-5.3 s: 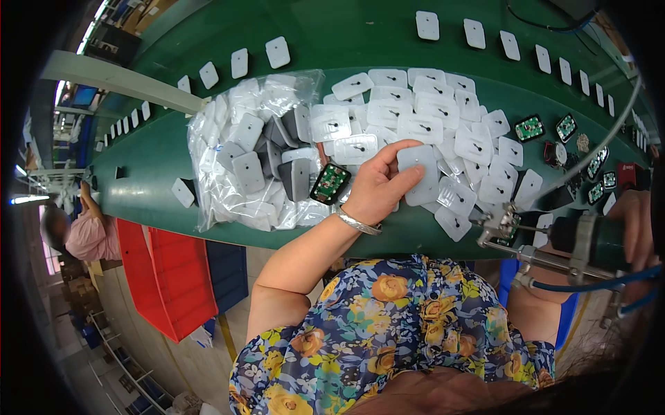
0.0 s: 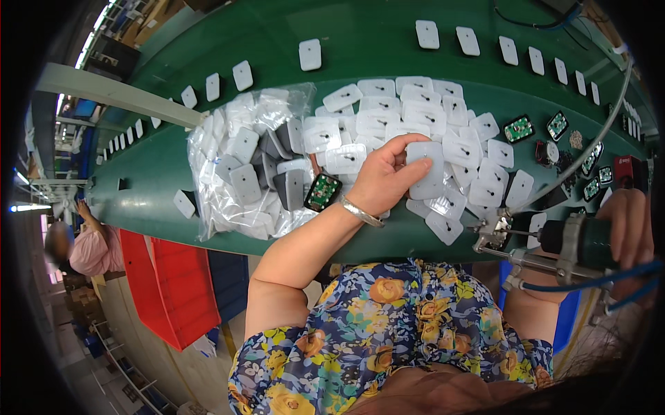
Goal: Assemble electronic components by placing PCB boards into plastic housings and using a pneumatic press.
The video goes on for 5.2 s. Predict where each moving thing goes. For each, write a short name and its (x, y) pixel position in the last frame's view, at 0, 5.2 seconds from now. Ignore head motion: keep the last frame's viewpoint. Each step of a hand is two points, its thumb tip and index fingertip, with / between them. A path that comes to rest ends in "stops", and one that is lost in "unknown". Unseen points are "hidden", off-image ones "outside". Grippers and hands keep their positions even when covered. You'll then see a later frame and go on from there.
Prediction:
black housing with light gray cover: (425, 170) (353, 52)
black housing with light gray cover: (427, 34) (417, 171)

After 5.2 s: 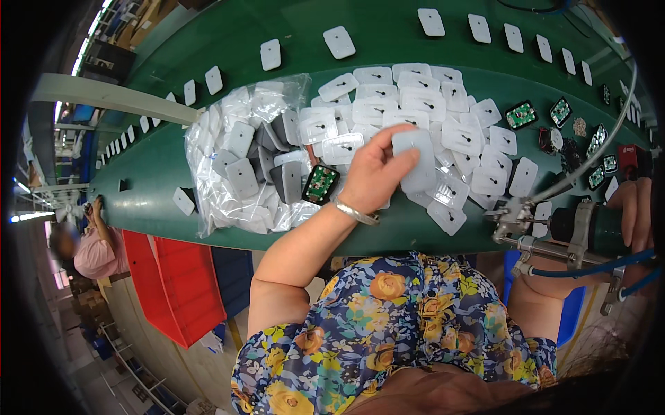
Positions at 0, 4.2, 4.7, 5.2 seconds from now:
black housing with light gray cover: (414, 161) (340, 48) stops
black housing with light gray cover: (431, 22) (452, 190) (435, 188) (429, 142)
pneumatic screwdriver with hoses: (584, 228) hidden (527, 196) (578, 239)
left hand: (421, 143)/(418, 120) (453, 186)/(452, 168) (436, 185)/(436, 167) (434, 131)/(437, 115)

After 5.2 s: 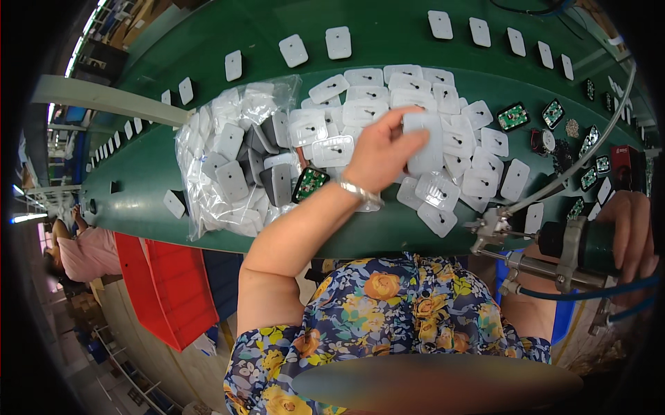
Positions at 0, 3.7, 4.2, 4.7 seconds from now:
black housing with light gray cover: (423, 143) (374, 44) stops
black housing with light gray cover: (439, 25) (438, 185) (462, 199) (455, 186)
pneumatic screwdriver with hoses: (577, 241) hidden hidden (560, 212)
left hand: (429, 133)/(432, 116) (442, 190)/(436, 164) (465, 200)/(463, 178) (461, 194)/(459, 170)

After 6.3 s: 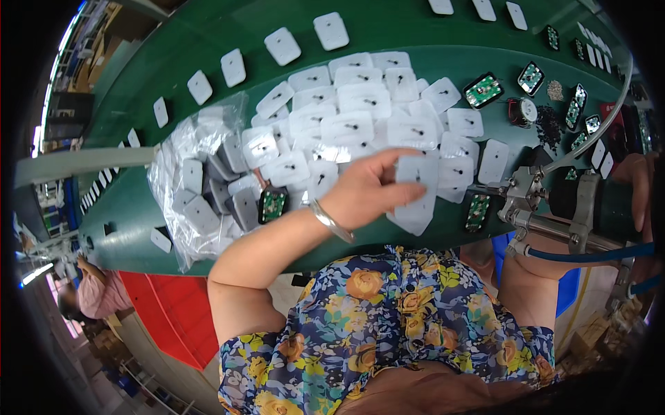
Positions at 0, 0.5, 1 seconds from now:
black housing with light gray cover: (416, 187) (415, 220) (411, 214)
left hand: (422, 186)/(424, 153) (432, 223)/(437, 192) (429, 215)/(431, 187)

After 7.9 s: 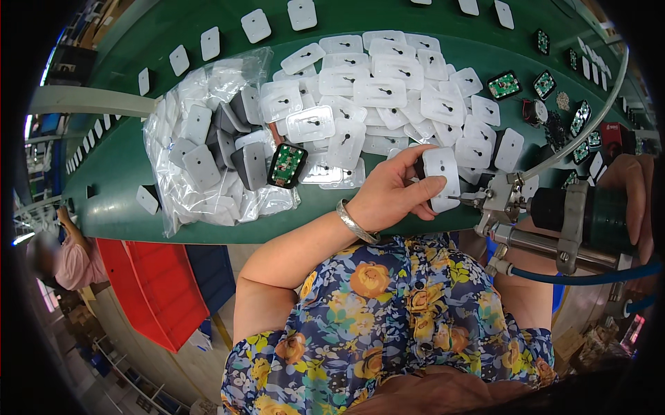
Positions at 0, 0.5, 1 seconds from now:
black housing with light gray cover: (441, 178) (435, 176) (404, 166)
pneumatic screwdriver with hoses: hidden (559, 209) (604, 268)
left hand: (445, 181)/(444, 153) (443, 181)/(434, 149) (416, 164)/(416, 134)

